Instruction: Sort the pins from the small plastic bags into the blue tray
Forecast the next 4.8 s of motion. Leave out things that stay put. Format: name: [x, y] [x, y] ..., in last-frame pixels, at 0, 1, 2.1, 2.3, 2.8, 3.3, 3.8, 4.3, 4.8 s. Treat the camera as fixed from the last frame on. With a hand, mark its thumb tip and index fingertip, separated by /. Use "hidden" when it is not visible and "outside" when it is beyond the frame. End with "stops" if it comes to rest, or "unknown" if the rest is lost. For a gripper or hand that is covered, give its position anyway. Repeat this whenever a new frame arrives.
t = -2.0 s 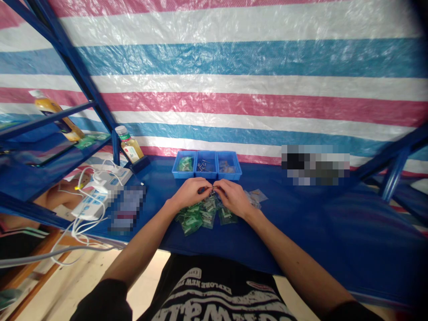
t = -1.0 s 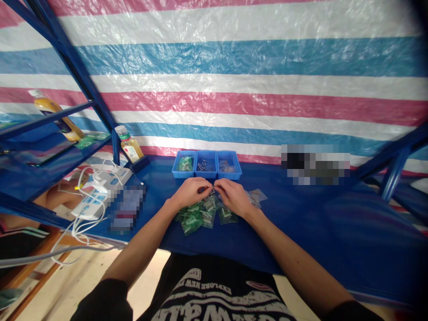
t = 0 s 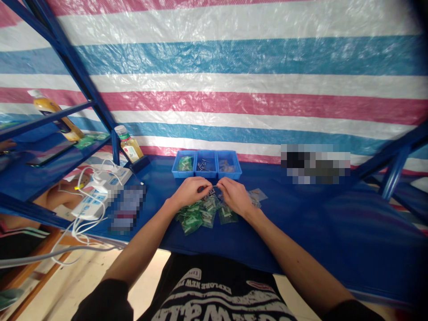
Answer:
small metal pin: [214, 185] [202, 169] hidden hidden hidden hidden hidden hidden hidden
left hand: [210, 188]/[211, 191] [203, 174]/[202, 170] [206, 181]/[207, 183] [206, 181]/[207, 183] [204, 177]/[208, 177] [212, 190]/[208, 189] [213, 189]/[210, 186] [211, 186]/[205, 190] [211, 185]/[204, 189]
right hand: [220, 185]/[218, 189] [221, 183]/[218, 185] [204, 205]/[200, 203] [203, 206]/[198, 202] [209, 192]/[204, 192] [219, 185]/[215, 183] [217, 185]/[215, 189] [215, 186]/[222, 191] [216, 186]/[217, 186]

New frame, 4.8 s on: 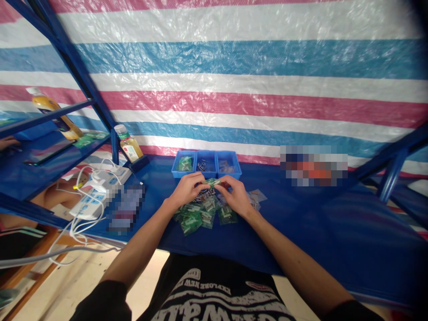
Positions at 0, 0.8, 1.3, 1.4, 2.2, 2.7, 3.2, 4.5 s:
small plastic bag with green contents: [212, 183] [213, 183] [212, 184] [212, 184] [212, 185] [214, 184] [213, 186] [202, 166]
left hand: [211, 186]/[204, 189] [213, 190]/[207, 189] [214, 191]/[203, 191] [213, 191]/[204, 191] [213, 191]/[201, 191] [214, 192]/[209, 189] [213, 190]/[210, 189] [199, 171]/[197, 172]
right hand: [215, 186]/[217, 186] [216, 185]/[221, 189] [216, 186]/[220, 190] [216, 186]/[220, 190] [215, 188]/[218, 191] [217, 184]/[223, 192] [217, 184]/[220, 188] [220, 181]/[222, 174]

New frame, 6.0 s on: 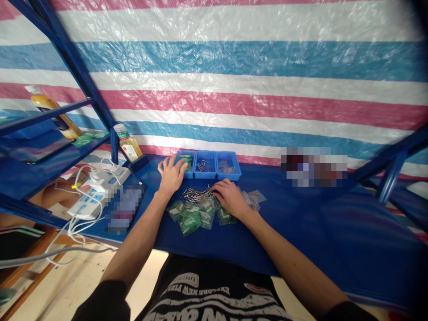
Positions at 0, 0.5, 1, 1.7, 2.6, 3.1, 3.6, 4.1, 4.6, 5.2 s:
small metal pin: hidden hidden hidden hidden hidden [212, 186] [212, 186] [213, 185] [213, 183] [203, 167]
left hand: [186, 165]/[187, 161] [201, 176]/[207, 171] [207, 182]/[211, 178] [210, 188]/[212, 189] [212, 188]/[212, 192] [212, 188]/[212, 192] [212, 188]/[212, 191] [210, 188]/[211, 189] [210, 185]/[209, 186] [203, 171]/[203, 165]
right hand: [214, 193]/[211, 193] [214, 193]/[212, 194] [218, 187]/[216, 191] [215, 189]/[210, 189] [216, 187]/[213, 189] [217, 187]/[213, 189] [218, 187]/[214, 189] [218, 187]/[214, 189] [220, 183]/[218, 188] [220, 183]/[218, 187]

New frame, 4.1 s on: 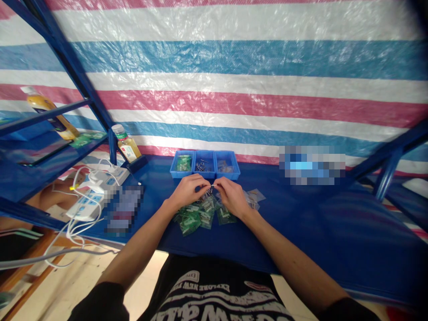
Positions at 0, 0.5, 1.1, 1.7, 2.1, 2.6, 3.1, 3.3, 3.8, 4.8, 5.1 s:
small plastic bag with green contents: [226, 216] [226, 216] [226, 216] [226, 216] [224, 213] [223, 216] [223, 218] [226, 210] [218, 187] [212, 183] [213, 185]
small metal pin: [212, 185] [212, 183] [202, 167] hidden hidden hidden hidden hidden hidden hidden hidden
left hand: [210, 188]/[211, 189] [209, 185]/[209, 185] [202, 171]/[202, 165] [206, 186]/[206, 186] [207, 186]/[207, 186] [207, 186]/[208, 186] [208, 187]/[209, 187] [211, 186]/[212, 189] [217, 193]/[212, 195] [213, 189]/[206, 191] [212, 190]/[208, 191]
right hand: [217, 187]/[213, 188] [219, 183]/[217, 187] [219, 183]/[217, 187] [221, 190]/[221, 192] [217, 222]/[219, 209] [228, 230]/[222, 216] [222, 225]/[223, 226] [221, 217]/[224, 220] [215, 188]/[217, 187] [214, 188]/[217, 193] [214, 188]/[213, 192]

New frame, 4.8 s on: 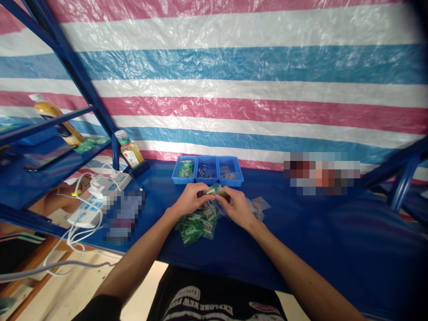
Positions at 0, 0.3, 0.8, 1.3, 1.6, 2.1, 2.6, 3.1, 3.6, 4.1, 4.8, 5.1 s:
right hand: [216, 196]/[219, 200] [216, 196]/[216, 200] [216, 196]/[210, 195] [214, 195]/[210, 194] [214, 196]/[211, 196] [215, 197]/[213, 196] [215, 195]/[215, 200] [215, 196]/[215, 200] [214, 198]/[213, 194] [214, 197]/[214, 199] stops

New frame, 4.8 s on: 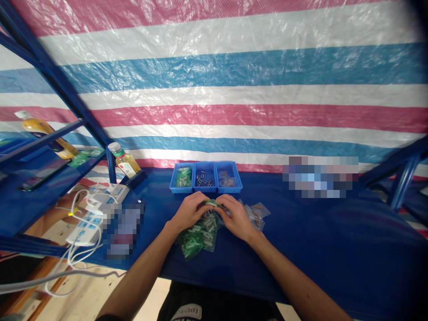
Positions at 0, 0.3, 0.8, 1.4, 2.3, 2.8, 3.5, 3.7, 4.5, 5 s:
small plastic bag with green contents: [211, 203] [211, 202] [212, 204] [211, 202] [207, 185] [184, 176] [187, 172] [187, 172] [184, 176] [184, 176]
left hand: [212, 206]/[211, 206] [212, 207]/[211, 206] [212, 208]/[211, 207] [210, 204]/[207, 208] [203, 194]/[205, 192] [180, 167]/[184, 171] [190, 177]/[191, 176] [191, 176]/[191, 176] [200, 195]/[203, 194] [201, 196]/[203, 195]
right hand: [216, 207]/[214, 209] [215, 207]/[214, 210] [214, 210]/[213, 210] [218, 206]/[213, 205] [222, 200]/[223, 191] [221, 202]/[219, 196] [218, 203]/[216, 201] [220, 202]/[217, 203] [205, 249]/[203, 230] [201, 244]/[203, 240]

